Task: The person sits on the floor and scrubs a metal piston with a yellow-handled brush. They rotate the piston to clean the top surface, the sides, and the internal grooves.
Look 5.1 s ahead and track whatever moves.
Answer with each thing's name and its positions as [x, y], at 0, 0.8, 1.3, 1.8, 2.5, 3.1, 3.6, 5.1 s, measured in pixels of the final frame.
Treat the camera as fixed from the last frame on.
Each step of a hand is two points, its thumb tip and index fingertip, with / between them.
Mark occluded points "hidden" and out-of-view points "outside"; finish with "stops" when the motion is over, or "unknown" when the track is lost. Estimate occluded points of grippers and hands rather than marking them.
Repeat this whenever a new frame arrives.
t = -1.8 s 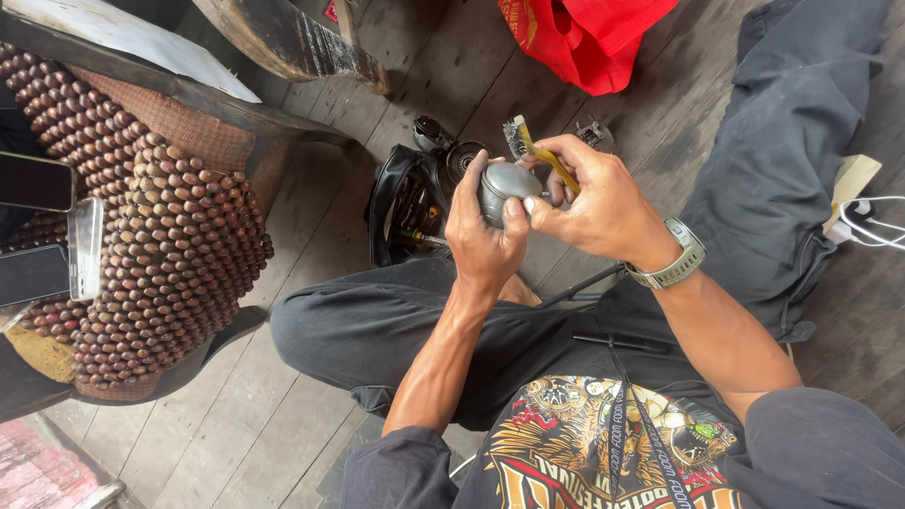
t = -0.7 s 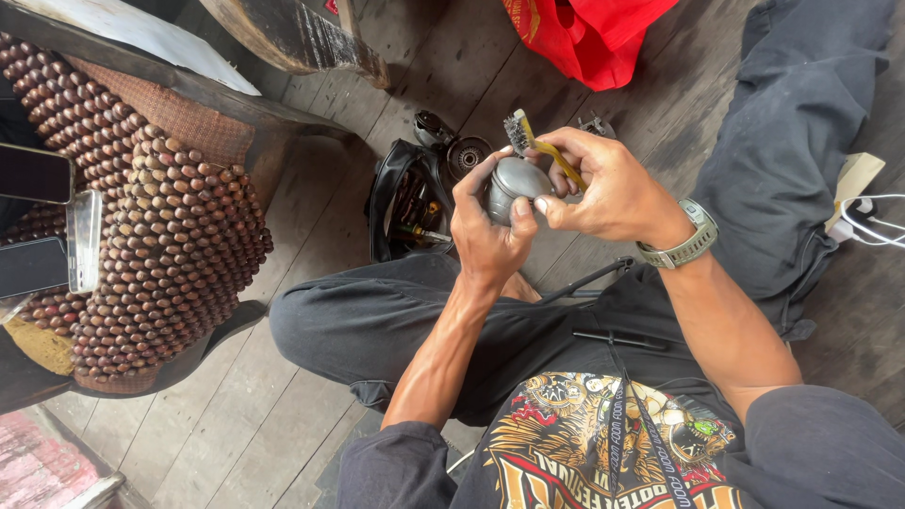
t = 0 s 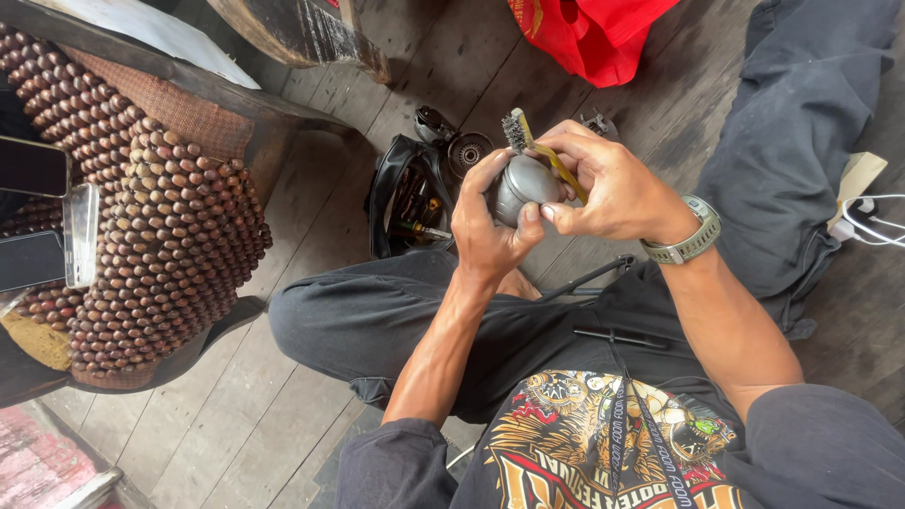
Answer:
metal piston: [525, 189] [525, 189] [525, 187] [526, 189] [527, 186] [486, 172] [492, 175] [518, 174]
yellow-handled wire brush: [547, 154] [551, 148] [549, 149] [546, 151] [562, 135] [553, 182] [569, 141] [558, 144]
thin piston ring: hidden hidden hidden hidden [553, 156] [557, 197] [552, 205] [552, 205]
left hand: [534, 204]/[501, 156] [537, 199]/[514, 149] [542, 197]/[517, 149] [546, 200]/[513, 153] [549, 205]/[509, 147] [467, 165]/[475, 131] [483, 179]/[471, 134] [526, 187]/[493, 140]
right hand: [544, 211]/[526, 158] [550, 210]/[533, 159] [545, 212]/[526, 158] [552, 209]/[524, 157] [560, 194]/[547, 136] [562, 209]/[561, 175] [566, 153]/[563, 138] [538, 191]/[535, 134]

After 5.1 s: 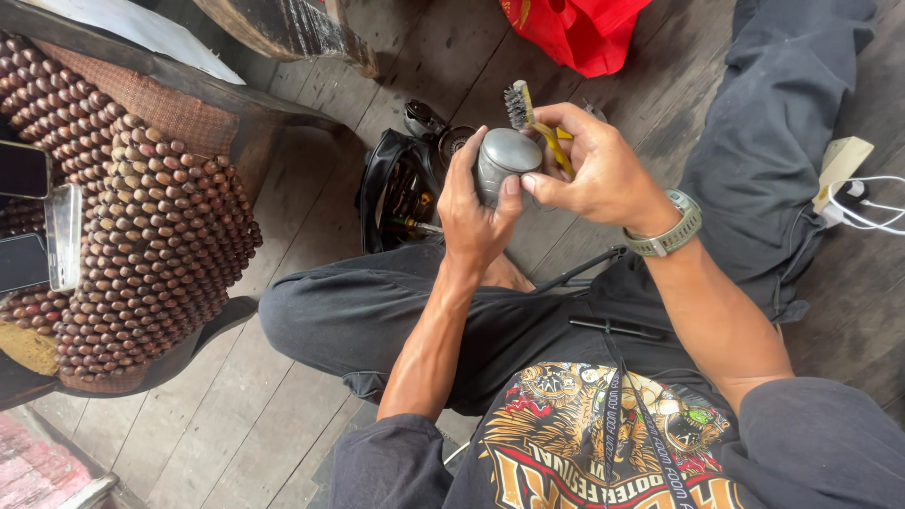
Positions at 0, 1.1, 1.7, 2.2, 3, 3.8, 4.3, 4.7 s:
metal piston: [506, 165] [517, 168] [519, 169] [511, 161] [481, 161] [489, 171] stops
yellow-handled wire brush: [546, 134] [532, 136] [536, 135] [589, 104] [565, 97] [552, 142] [547, 142] [553, 137]
thin piston ring: hidden hidden hidden [557, 125] [554, 198] stops
left hand: [515, 178]/[480, 132] [530, 190]/[490, 131] [534, 188]/[498, 129] [522, 170]/[487, 115] [443, 149]/[468, 115] [452, 164]/[469, 133] [444, 168]/[461, 129] [456, 168]/[467, 129]
right hand: [527, 182]/[523, 124] [536, 192]/[517, 122] [543, 193]/[521, 123] [565, 112]/[565, 105] [569, 93]/[556, 85] [541, 150]/[556, 151] [531, 150]/[541, 153] [540, 145]/[551, 147]

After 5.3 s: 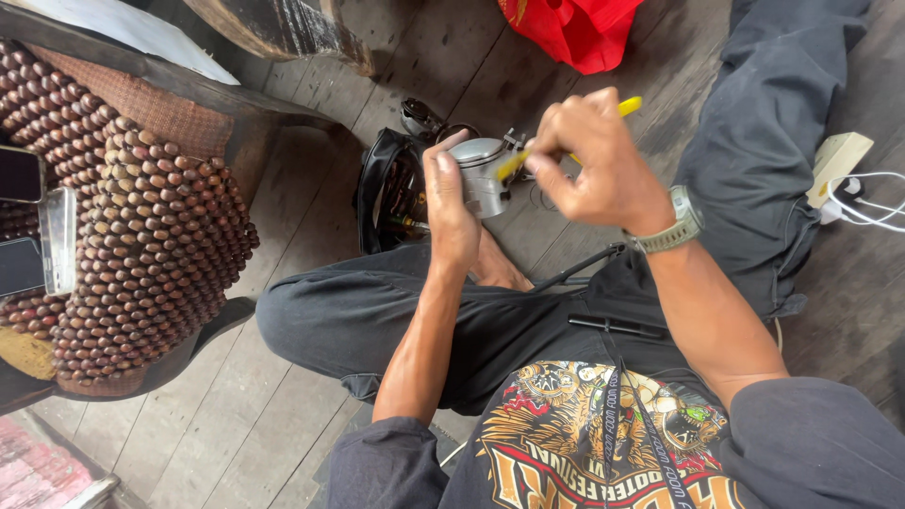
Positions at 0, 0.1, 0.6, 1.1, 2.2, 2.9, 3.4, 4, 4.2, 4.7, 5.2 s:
yellow-handled wire brush: [544, 146] [552, 140] [543, 160] [544, 167] [536, 182] [543, 163] [535, 186] [532, 184] [542, 161] [543, 168] [535, 179]
right hand: [534, 157]/[545, 160] [546, 148]/[556, 154] [523, 171]/[533, 179] [525, 177]/[542, 186] [513, 193]/[527, 203] [523, 166]/[536, 180] [511, 196]/[527, 205] [505, 194]/[521, 203] [525, 167]/[536, 179] [520, 173]/[533, 186] [510, 187]/[523, 198]

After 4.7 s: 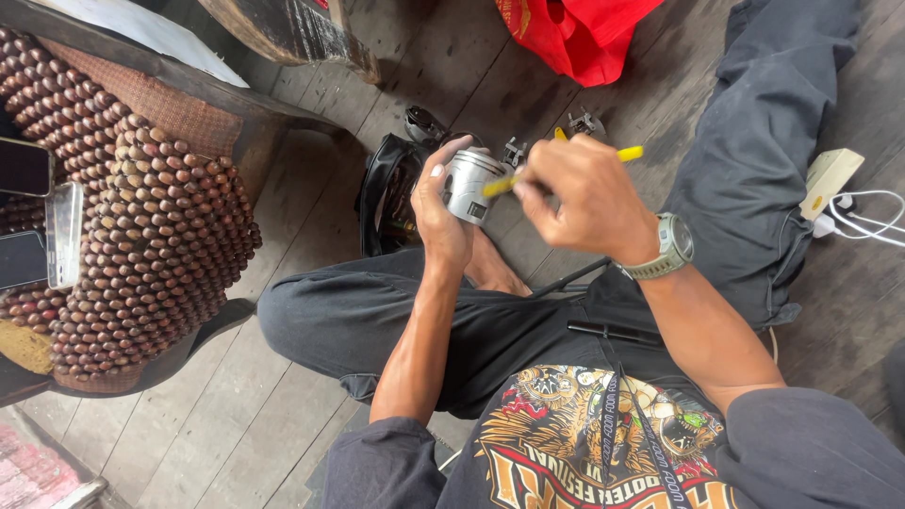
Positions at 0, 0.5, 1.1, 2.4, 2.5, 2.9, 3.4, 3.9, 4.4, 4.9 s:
yellow-handled wire brush: [544, 174] [537, 184] [533, 188] [538, 182] [551, 166] [549, 170] [532, 186] [537, 187] [545, 175] [532, 198]
left hand: [440, 172]/[467, 137] [439, 175]/[468, 139] [436, 175]/[470, 141] [432, 176]/[464, 138] [432, 176]/[459, 137] [450, 174]/[458, 126] [429, 167]/[471, 145] [418, 162]/[473, 143] [406, 166]/[470, 142] [404, 178]/[477, 145]
right hand: [521, 178]/[534, 191] [512, 192]/[524, 202] [508, 198]/[522, 204] [517, 190]/[527, 196] [535, 172]/[547, 180] [529, 177]/[539, 183] [504, 197]/[516, 203] [513, 194]/[524, 202] [520, 181]/[529, 187] [506, 208]/[520, 214]

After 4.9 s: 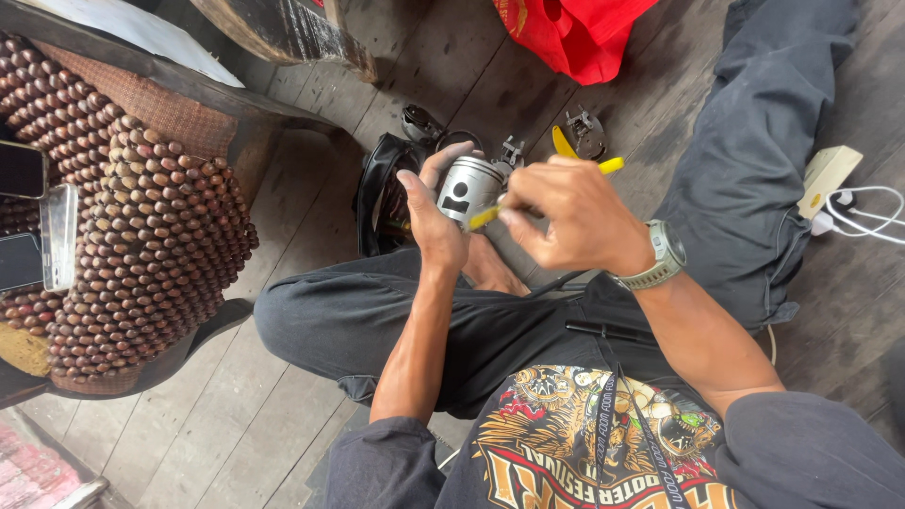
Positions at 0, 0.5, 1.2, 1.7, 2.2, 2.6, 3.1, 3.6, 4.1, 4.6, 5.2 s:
yellow-handled wire brush: [530, 198] [547, 174] [531, 204] [544, 184] [543, 175] [533, 201] [536, 201] [542, 191] [537, 198] [530, 202] [537, 195]
left hand: [400, 179]/[475, 145] [402, 187]/[474, 150] [401, 197]/[474, 152] [404, 200]/[470, 154] [405, 203]/[468, 151] [406, 209]/[470, 156] [404, 215]/[467, 158] [401, 221]/[459, 159] [414, 222]/[468, 161] [424, 227]/[468, 164] [427, 231]/[465, 163]
right hand: [504, 208]/[518, 215] [525, 176]/[536, 188] [508, 212]/[519, 220] [518, 187]/[529, 195] [520, 177]/[531, 188] [509, 209]/[523, 218] [510, 210]/[522, 216] [523, 193]/[534, 204] [510, 206]/[521, 214] [510, 206]/[522, 217] [515, 198]/[527, 208]

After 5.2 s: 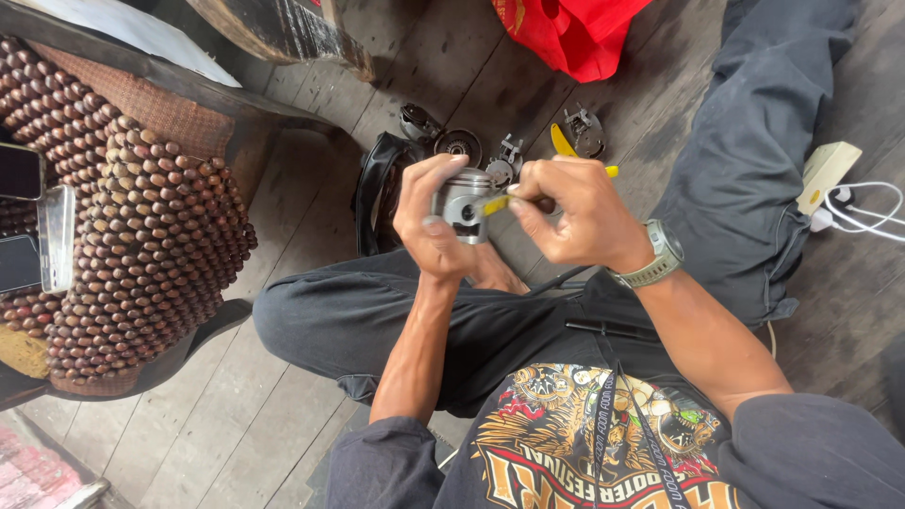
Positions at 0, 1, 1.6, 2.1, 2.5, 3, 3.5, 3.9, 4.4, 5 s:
metal piston: [464, 205] [448, 202] [461, 196] [481, 186] [490, 192] [496, 193] [494, 194] [494, 196] [490, 199] [494, 192]
yellow-handled wire brush: [534, 194] [530, 186] [525, 186] [542, 166] [562, 154] [551, 167] [567, 158] [561, 166] [567, 159] [571, 157]
left hand: [424, 231]/[462, 162] [401, 224]/[437, 162] [473, 229]/[446, 152] [535, 213]/[462, 136] [544, 219]/[478, 148] [545, 214]/[484, 151] [545, 217]/[480, 152] [550, 223]/[483, 155] [547, 227]/[478, 158] [535, 217]/[475, 146]
right hand: [513, 197]/[525, 207] [513, 184]/[520, 198] [517, 186]/[527, 196] [535, 164]/[545, 170] [545, 156]/[554, 166] [527, 175]/[537, 185] [547, 161]/[557, 171] [538, 170]/[550, 181] [543, 164]/[555, 175] [551, 158]/[560, 171]

